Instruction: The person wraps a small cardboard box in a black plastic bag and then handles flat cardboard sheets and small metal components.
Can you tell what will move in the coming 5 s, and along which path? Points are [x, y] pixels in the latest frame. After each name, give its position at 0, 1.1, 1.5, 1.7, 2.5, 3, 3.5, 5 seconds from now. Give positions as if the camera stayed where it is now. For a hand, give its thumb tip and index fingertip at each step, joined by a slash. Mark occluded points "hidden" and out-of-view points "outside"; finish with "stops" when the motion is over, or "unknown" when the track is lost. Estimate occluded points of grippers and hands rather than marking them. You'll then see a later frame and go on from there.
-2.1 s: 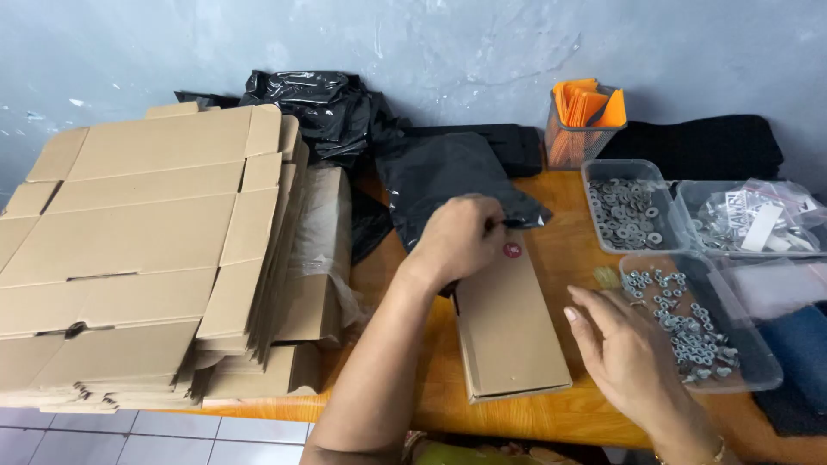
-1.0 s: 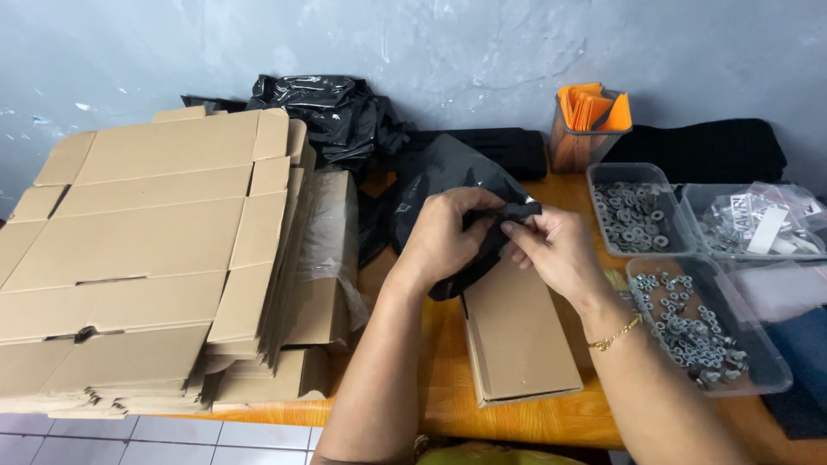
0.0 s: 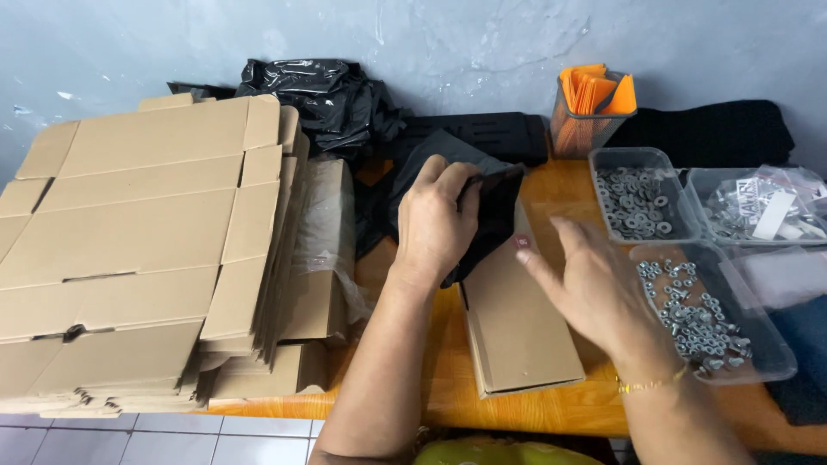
small brown cardboard box with red sticker: [517, 304] [566, 299] [614, 334] [602, 346] [570, 337] [566, 339] [541, 318] [555, 350]
black plastic wrapping bag: [465, 194] [456, 188] [453, 187] [453, 191] [472, 193] [497, 194] [504, 205] [483, 203]
left hand: [474, 186]/[477, 175] [463, 206]/[484, 186] [493, 219]/[515, 196] [498, 219]/[517, 198] [525, 259]/[531, 265] [567, 270]/[560, 267] [451, 254]/[450, 243] [570, 300]/[580, 275]
right hand: [521, 255]/[548, 214] [563, 347]/[594, 234] [651, 444]/[650, 310] [647, 453]/[639, 328] [568, 410]/[589, 297] [550, 393]/[588, 283] [537, 384]/[579, 284] [524, 361]/[584, 275]

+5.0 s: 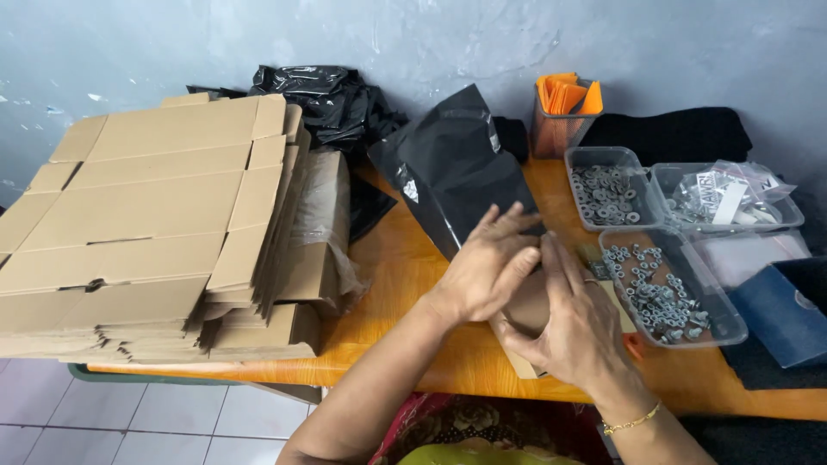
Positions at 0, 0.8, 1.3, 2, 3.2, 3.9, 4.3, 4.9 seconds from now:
small brown cardboard box with red sticker: [523, 304] [500, 288] [502, 292] [497, 293] [488, 278] [500, 275] [503, 282] [492, 285]
black plastic wrapping bag: [459, 174] [466, 169] [462, 161] [463, 169] [463, 172] [475, 186] [475, 192] [473, 205]
left hand: [534, 255]/[546, 240] [495, 218]/[448, 212] [484, 214]/[461, 212] [465, 195]/[461, 211] [468, 216]/[447, 227] [478, 230]/[460, 245] [505, 238]/[442, 204] [486, 307]/[449, 227]
right hand: [498, 318]/[548, 237] [478, 304]/[523, 233] [500, 234]/[507, 207] [497, 241]/[502, 245] [516, 259]/[513, 261] [511, 245]/[521, 263] [518, 243]/[548, 215] [501, 304]/[517, 230]

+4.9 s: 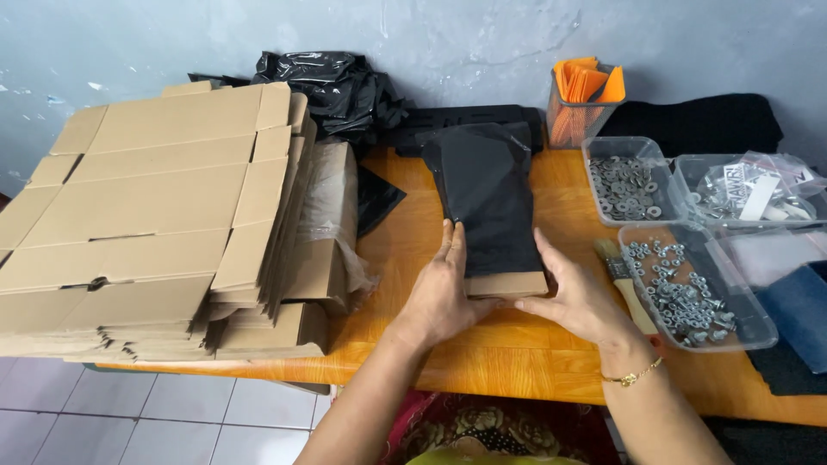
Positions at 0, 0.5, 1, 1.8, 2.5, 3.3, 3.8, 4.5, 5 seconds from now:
black plastic wrapping bag: [486, 200] [484, 212] [488, 219] [494, 218] [485, 236] [504, 250] [499, 254] [473, 262] [490, 267]
left hand: [499, 307]/[461, 224] [497, 304]/[473, 252] [512, 312]/[467, 228] [551, 293]/[526, 254] [551, 268]/[495, 213] [479, 223]/[439, 228] [474, 223]/[441, 228] [460, 182]/[429, 189] [473, 171]/[448, 192]
right hand: [514, 304]/[531, 226] [521, 304]/[535, 251] [539, 300]/[561, 246] [572, 299]/[601, 249] [566, 290]/[593, 240] [574, 248]/[622, 204] [579, 243]/[611, 203] [520, 158]/[539, 162] [498, 174]/[509, 183]

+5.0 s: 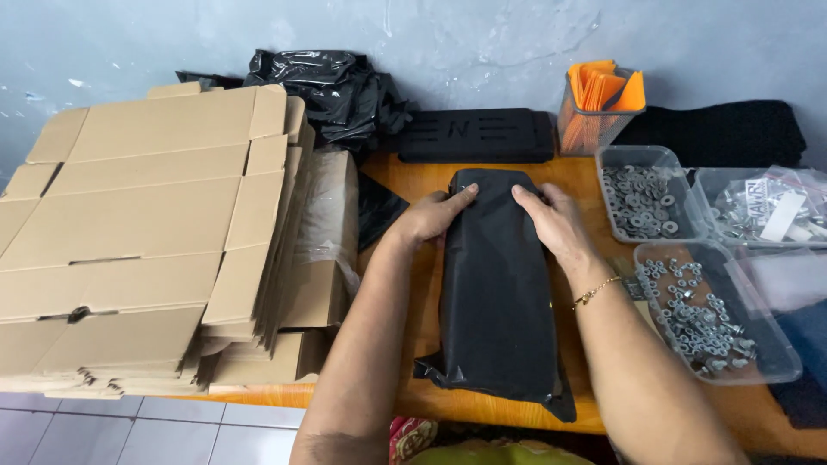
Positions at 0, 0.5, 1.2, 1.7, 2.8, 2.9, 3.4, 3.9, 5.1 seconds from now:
black plastic wrapping bag: [498, 287] [502, 288] [489, 290] [492, 288] [504, 281] [503, 260] [515, 189] [521, 216] [518, 227]
left hand: [483, 190]/[454, 206] [477, 164]/[472, 175] [451, 165]/[449, 172] [451, 158]/[450, 174] [490, 207]/[470, 195] [463, 182]/[441, 179] [419, 158]/[391, 182] [437, 171]/[421, 174] [415, 159]/[406, 185]
right hand: [508, 189]/[518, 196] [537, 171]/[539, 176] [553, 154]/[548, 169] [536, 169]/[538, 173] [535, 182]/[546, 189] [543, 169]/[556, 178] [615, 136]/[627, 155] [628, 148]/[617, 156] [600, 174]/[602, 180]

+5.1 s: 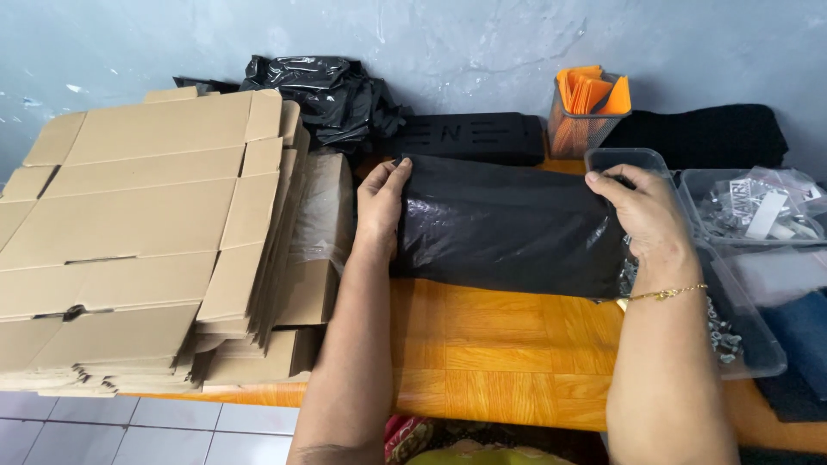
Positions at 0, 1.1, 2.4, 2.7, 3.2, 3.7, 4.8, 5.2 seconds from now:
black plastic wrapping bag: [509, 227] [503, 234] [505, 238] [507, 243] [510, 248] [508, 242] [492, 219] [497, 220]
left hand: [407, 161]/[398, 186] [385, 146]/[397, 170] [411, 173]/[410, 172] [407, 178]/[406, 177] [415, 177]/[393, 180] [446, 180]/[416, 185] [415, 174]/[401, 176] [415, 170]/[413, 176]
right hand: [588, 176]/[590, 181] [583, 179]/[591, 181] [576, 188]/[586, 180] [578, 197]/[585, 182] [587, 195]/[586, 182] [590, 187]/[594, 174] [566, 164]/[576, 177] [562, 176]/[574, 174]

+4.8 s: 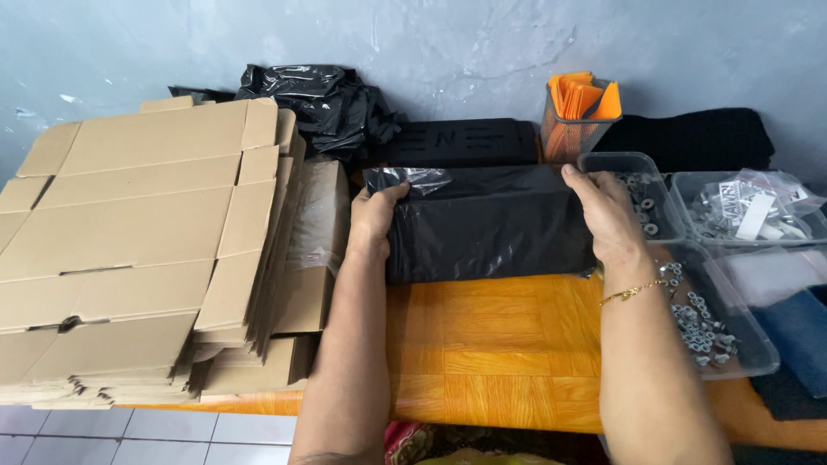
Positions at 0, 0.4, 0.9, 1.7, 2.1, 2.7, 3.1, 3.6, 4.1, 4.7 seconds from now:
black plastic wrapping bag: [488, 223] [493, 225] [496, 232] [500, 235] [501, 239] [502, 249] [499, 254] [495, 266] [499, 265] [515, 225]
left hand: [412, 180]/[398, 182] [412, 176]/[410, 182] [398, 184]/[397, 186] [425, 169]/[421, 157] [516, 224]/[468, 216] [487, 239]/[430, 223] [473, 254]/[426, 228] [475, 258]/[425, 234] [465, 245]/[416, 220] [441, 187]/[430, 197]
right hand: [560, 168]/[571, 181] [557, 180]/[568, 178] [567, 179]/[577, 176] [569, 178]/[577, 175] [565, 178]/[576, 175] [571, 184]/[581, 186] [567, 193]/[571, 192] [521, 241]/[529, 214] [557, 225]/[559, 200] [602, 170]/[619, 172]

